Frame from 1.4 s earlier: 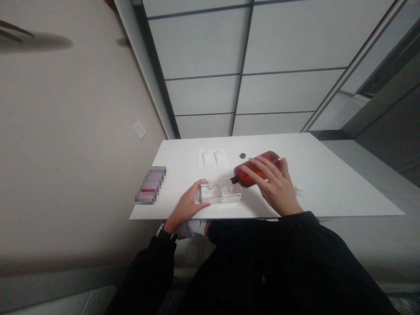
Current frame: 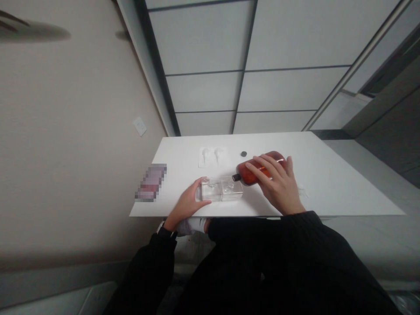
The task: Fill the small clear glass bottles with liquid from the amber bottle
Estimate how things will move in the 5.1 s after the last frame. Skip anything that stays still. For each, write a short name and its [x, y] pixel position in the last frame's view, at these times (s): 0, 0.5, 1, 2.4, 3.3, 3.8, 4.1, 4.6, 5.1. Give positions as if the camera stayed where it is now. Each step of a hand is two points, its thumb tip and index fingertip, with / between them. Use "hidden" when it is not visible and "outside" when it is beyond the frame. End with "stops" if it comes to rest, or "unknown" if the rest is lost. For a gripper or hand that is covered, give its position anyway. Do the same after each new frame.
large amber bottle: [261, 168] [269, 176] [265, 186] [256, 182] [252, 178] [251, 177] stops
small clear square glass bottle: [211, 191] [204, 194] [214, 208] [221, 197] stops
left hand: [209, 201]/[206, 178] [203, 206]/[200, 184] [214, 221]/[210, 195] [219, 210]/[214, 187] stops
right hand: [264, 175]/[246, 162] [261, 184]/[275, 163] [255, 194]/[270, 173] [254, 187]/[248, 171] [258, 185]/[237, 173] [255, 184]/[234, 174] stops

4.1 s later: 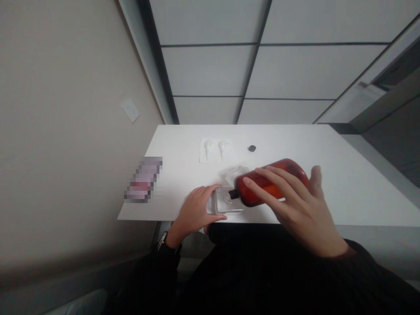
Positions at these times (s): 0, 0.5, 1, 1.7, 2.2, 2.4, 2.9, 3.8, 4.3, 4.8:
large amber bottle: [270, 183] [270, 182] [270, 181] [269, 179] [269, 180] [270, 184] [279, 167] [281, 160] [283, 158] [279, 155]
small clear square glass bottle: [226, 200] [226, 200] [227, 200] [227, 200] [227, 200] [227, 200] [220, 189] [221, 185] stops
left hand: [226, 216]/[221, 188] [225, 216]/[221, 188] [225, 216]/[221, 188] [225, 216]/[220, 187] [225, 217]/[220, 187] [225, 216]/[220, 187] [217, 202]/[211, 179] [222, 199]/[212, 176] stops
right hand: [276, 192]/[246, 177] [276, 191]/[245, 179] [276, 192]/[244, 180] [275, 192]/[241, 179] [276, 190]/[242, 178] [274, 189]/[251, 174] [279, 172]/[278, 151] [279, 167]/[267, 149] [282, 164]/[264, 150] [287, 162]/[256, 152]

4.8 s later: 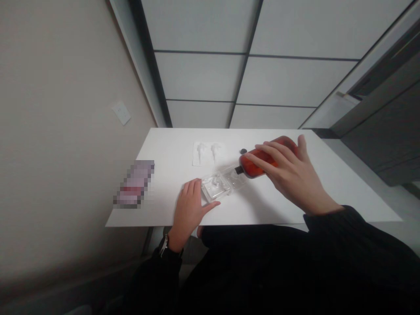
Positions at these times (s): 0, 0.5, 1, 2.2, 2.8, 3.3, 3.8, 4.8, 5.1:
large amber bottle: [268, 157] [265, 155] [265, 154] [257, 179] [251, 176] [245, 175] [245, 173] [237, 171] [237, 170]
small clear square glass bottle: [214, 187] [214, 187] [214, 188] [220, 197] [220, 197] [219, 198] [219, 200] [214, 201] [213, 200]
left hand: [217, 201]/[205, 181] [217, 202]/[204, 181] [215, 204]/[204, 183] [220, 221]/[209, 189] [220, 219]/[210, 191] [220, 219]/[209, 191] [219, 218]/[209, 192] [219, 216]/[209, 192] [218, 214]/[209, 193]
right hand: [275, 164]/[247, 155] [272, 163]/[241, 155] [271, 163]/[243, 155] [261, 186]/[236, 176] [259, 185]/[227, 177] [244, 185]/[221, 179] [240, 186]/[216, 181] [230, 199]/[205, 198] [221, 200]/[207, 192]

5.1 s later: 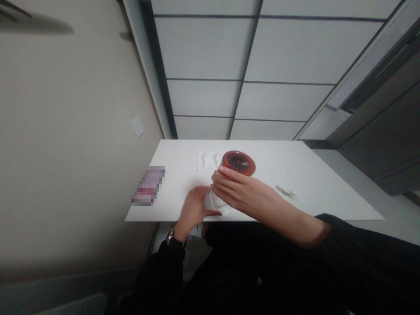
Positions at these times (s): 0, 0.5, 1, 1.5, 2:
large amber bottle: [235, 170] [255, 187] [264, 168] [259, 168] [259, 168]
small clear square glass bottle: [217, 200] [218, 197] [212, 191] [211, 186] [210, 182]
left hand: [221, 213]/[213, 194] [218, 210]/[211, 192] [211, 199]/[205, 184] [211, 195]/[206, 180] [208, 191]/[203, 172]
right hand: [223, 193]/[213, 188] [254, 193]/[249, 174] [256, 171]/[270, 159] [257, 179]/[276, 169] [242, 194]/[239, 182]

